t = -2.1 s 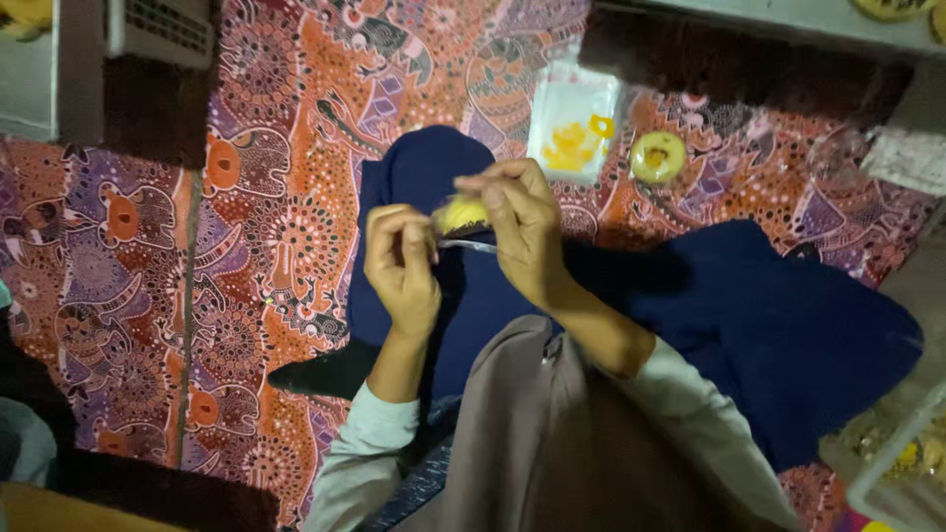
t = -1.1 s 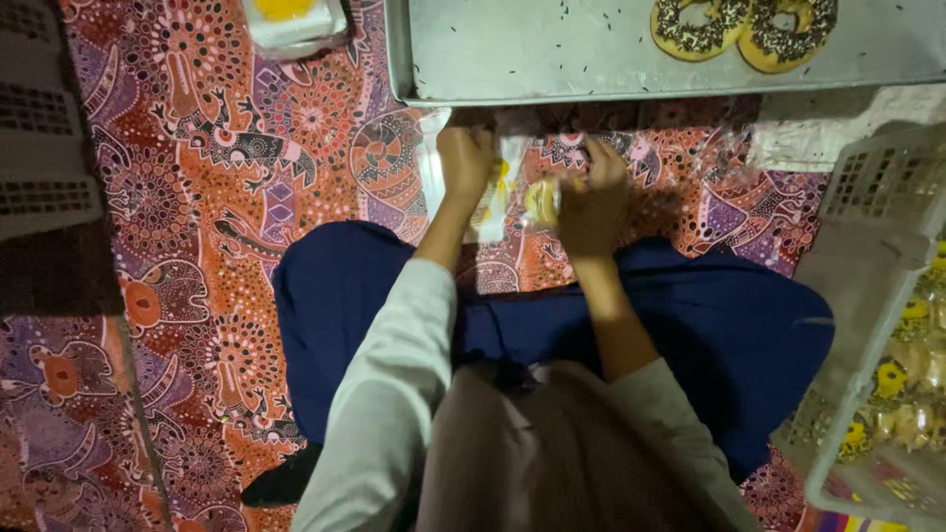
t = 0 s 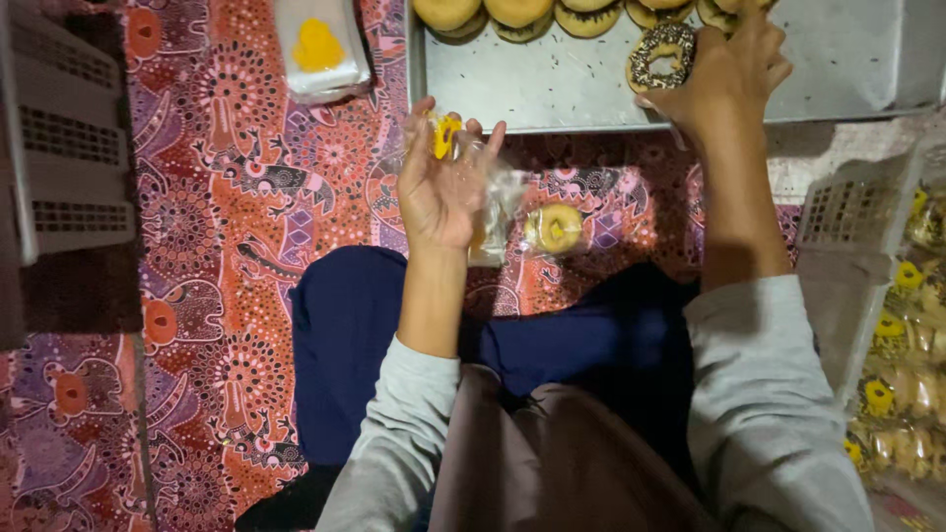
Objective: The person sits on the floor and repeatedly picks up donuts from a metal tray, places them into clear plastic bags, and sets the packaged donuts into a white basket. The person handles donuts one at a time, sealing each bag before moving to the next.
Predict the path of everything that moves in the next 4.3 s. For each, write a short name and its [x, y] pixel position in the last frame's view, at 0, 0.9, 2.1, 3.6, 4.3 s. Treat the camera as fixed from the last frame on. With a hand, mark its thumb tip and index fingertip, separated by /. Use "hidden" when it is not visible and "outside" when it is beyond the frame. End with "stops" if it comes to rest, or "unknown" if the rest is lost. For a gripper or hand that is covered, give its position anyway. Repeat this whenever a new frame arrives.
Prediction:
chocolate sprinkle donut: [662, 59] [466, 194] [482, 80] [490, 60] [490, 60]
clear bag with yellow logo: [455, 155] [415, 146] [181, 184] [398, 219] [372, 160]
left hand: [420, 129]/[426, 107] [423, 172]/[417, 116] [234, 203]/[236, 204] [391, 228]/[386, 219] [364, 136]/[344, 128]
right hand: [642, 91]/[707, 25] [463, 231]/[475, 170] [474, 101]/[494, 57] [414, 227]/[411, 215] [490, 125]/[479, 126]

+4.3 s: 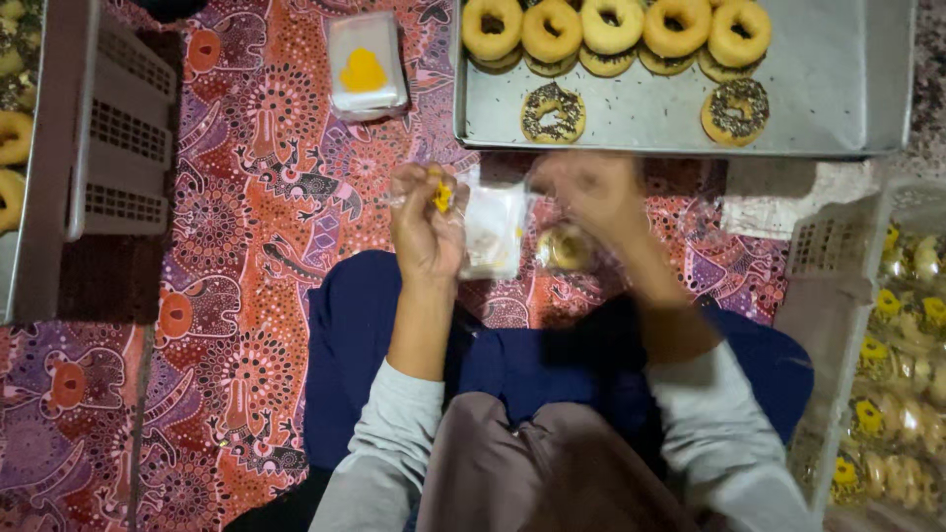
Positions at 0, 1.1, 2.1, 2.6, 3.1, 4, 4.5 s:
bagged sprinkle donut: [563, 248] [563, 248] [563, 248] [563, 248] [563, 248] [619, 266] hidden
chocolate sprinkle donut: [553, 115] [461, 208] [363, 381] [394, 385] [491, 310] [646, 259] hidden
clear bag with yellow logo: [438, 197] [461, 202] [376, 359] [400, 368] [492, 311] [627, 256] hidden
left hand: [435, 175]/[418, 166] [462, 278]/[402, 213] [346, 363]/[349, 346] [360, 349]/[372, 347] [466, 329]/[460, 332] [635, 281]/[615, 243] [499, 218]/[499, 209]
right hand: [547, 178]/[537, 178] [474, 237]/[494, 177] [438, 300]/[437, 264] [409, 333]/[401, 336] [497, 305]/[495, 298] [758, 245]/[762, 242] unknown

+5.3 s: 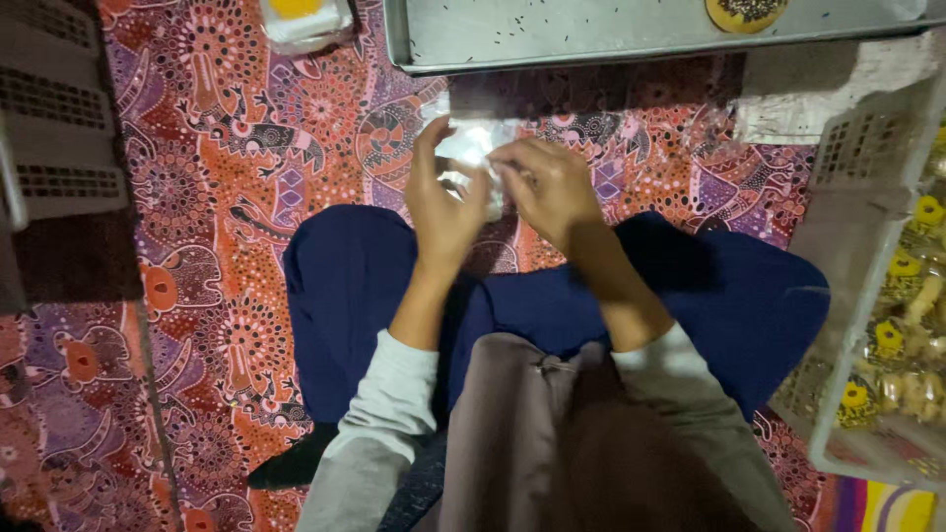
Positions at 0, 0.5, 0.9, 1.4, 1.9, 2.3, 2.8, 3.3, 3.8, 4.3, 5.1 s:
bagged pale donut: [546, 184] [546, 184] [546, 184] [546, 184] [546, 184] [546, 184] [546, 184] [546, 184] [546, 184] [546, 184] [740, 247]
chocolate sprinkle donut: [745, 10] [745, 10] outside [477, 162] [440, 156] [422, 169] [400, 258] [382, 324] [403, 311] [381, 261] [561, 156]
clear bag with yellow logo: [470, 160] [501, 150] [447, 131] [425, 130] [415, 151] [406, 165] [389, 265] [374, 321] [392, 298] [380, 268] [562, 156]
left hand: [472, 163]/[443, 125] [456, 139]/[440, 118] [406, 107]/[410, 101] [382, 113]/[397, 85] [383, 173]/[411, 121] [452, 221]/[400, 200] [389, 278]/[391, 269] [352, 292]/[355, 280] [333, 316]/[330, 300] [352, 294]/[358, 308] [544, 171]/[546, 154]
right hand: [511, 163]/[505, 149] [505, 202]/[495, 167] [704, 17]/outside [488, 199]/[494, 138] [429, 194]/[429, 135] [437, 200]/[420, 150] [421, 271]/[410, 240] [356, 309]/[328, 294] [409, 302]/[396, 277] [421, 264]/[426, 267] [598, 138]/[613, 100]

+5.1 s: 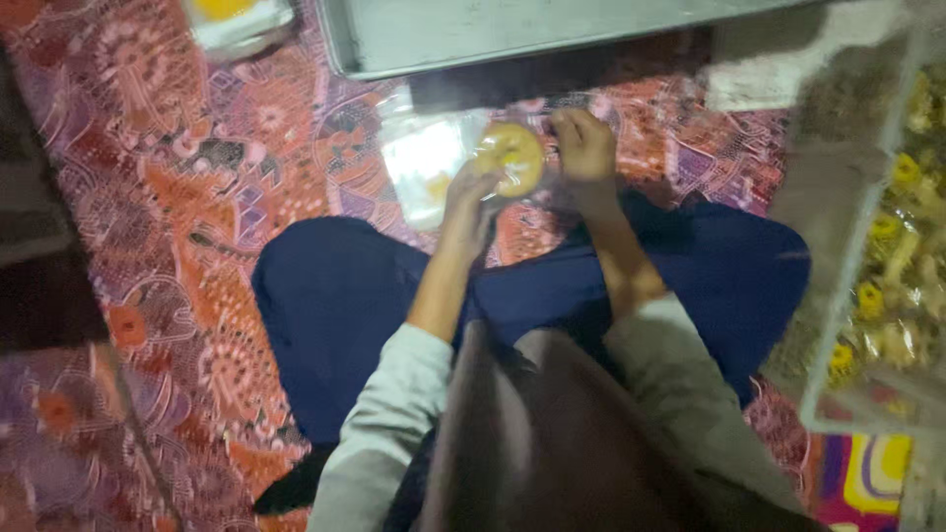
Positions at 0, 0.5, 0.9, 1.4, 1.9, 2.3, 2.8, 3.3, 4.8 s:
bagged pale donut: [697, 240] [854, 277] [942, 324] hidden hidden hidden hidden hidden hidden
chocolate sprinkle donut: [510, 158] [847, 261] outside hidden hidden hidden hidden hidden hidden
clear bag with yellow logo: [510, 158] [847, 261] outside hidden hidden hidden hidden hidden hidden
clear bag with yellow logo: hidden hidden [452, 147] [469, 155] [447, 144] [392, 112] [281, 99] [296, 93] [370, 171]
chocolate sprinkle donut: hidden hidden hidden hidden hidden hidden outside [339, 119] [398, 197]
left hand: [493, 176]/[495, 157] [608, 182]/[604, 169] [430, 128]/[428, 122] [517, 175]/[517, 167] [427, 149]/[417, 128] [373, 125]/[303, 86] [198, 91]/[235, 58] [230, 115]/[252, 64] [299, 149]/[309, 133]
right hand: [546, 136]/[556, 96] [932, 281]/[881, 249] outside [929, 212]/outside [485, 187]/[482, 156] [429, 171]/[401, 141] outside [379, 173]/[359, 98] [423, 240]/[416, 185]

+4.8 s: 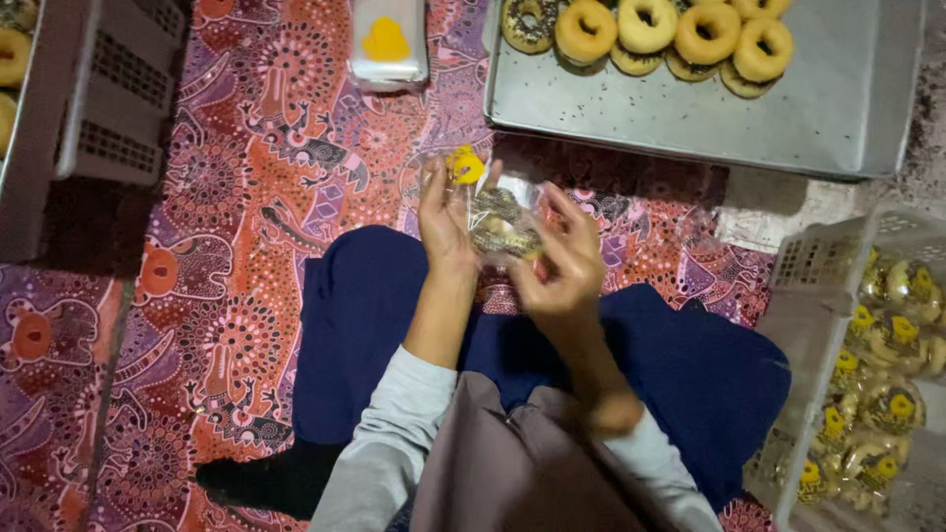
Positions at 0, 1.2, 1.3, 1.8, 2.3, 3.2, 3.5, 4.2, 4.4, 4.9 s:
clear bag with yellow logo: [483, 199] [489, 223] [493, 217] [478, 240] [413, 329] [406, 332] [412, 336] [427, 290] [542, 248] hidden
chocolate sprinkle donut: [503, 225] [507, 250] [506, 242] [485, 253] [413, 345] [406, 340] [414, 348] [427, 289] [542, 248] hidden
left hand: [430, 166]/[440, 159] [453, 199]/[452, 185] [476, 207]/[469, 179] [518, 316]/[503, 271] [376, 317]/[387, 314] [342, 319]/[374, 306] [381, 318]/[391, 315] [408, 306]/[407, 309] [504, 243]/[497, 233] [515, 215]/[510, 193]
right hand: [522, 259]/[539, 214] [526, 283]/[528, 238] [525, 273]/[527, 231] [512, 280]/[510, 234] [417, 336]/[416, 332] [420, 328]/[409, 311] [430, 306]/[406, 309] [462, 300]/[461, 288] [546, 243]/[549, 228] [532, 203]/[536, 191]

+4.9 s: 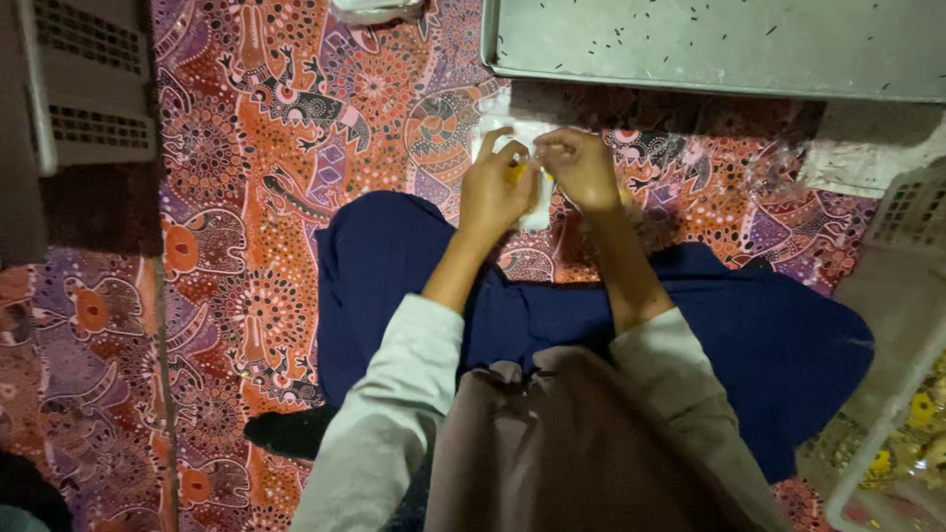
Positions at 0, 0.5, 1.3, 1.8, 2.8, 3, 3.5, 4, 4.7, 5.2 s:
clear bag with yellow logo: [520, 170] [507, 173] [417, 116] [407, 135] [391, 332] [398, 337] [413, 347] [413, 359] [416, 368] [444, 273]
chocolate sprinkle donut: hidden hidden outside [425, 160] [358, 384] [370, 382] [395, 377] [399, 388] [409, 393] [444, 280]
left hand: [522, 167]/[513, 142] [485, 149]/[481, 135] [394, 86]/[390, 73] [344, 125]/[383, 82] [364, 305]/[373, 294] [382, 311]/[384, 297] [327, 324]/[358, 281] [353, 329]/[382, 306] [368, 351]/[377, 352] [427, 301]/[426, 303]
right hand: [543, 147]/[548, 131] [551, 181]/[550, 160] outside [469, 199]/[481, 138] [388, 336]/[371, 323] [380, 309]/[348, 293] [428, 322]/[411, 297] [436, 333]/[423, 304] [421, 329]/[420, 332] [482, 275]/[483, 250]

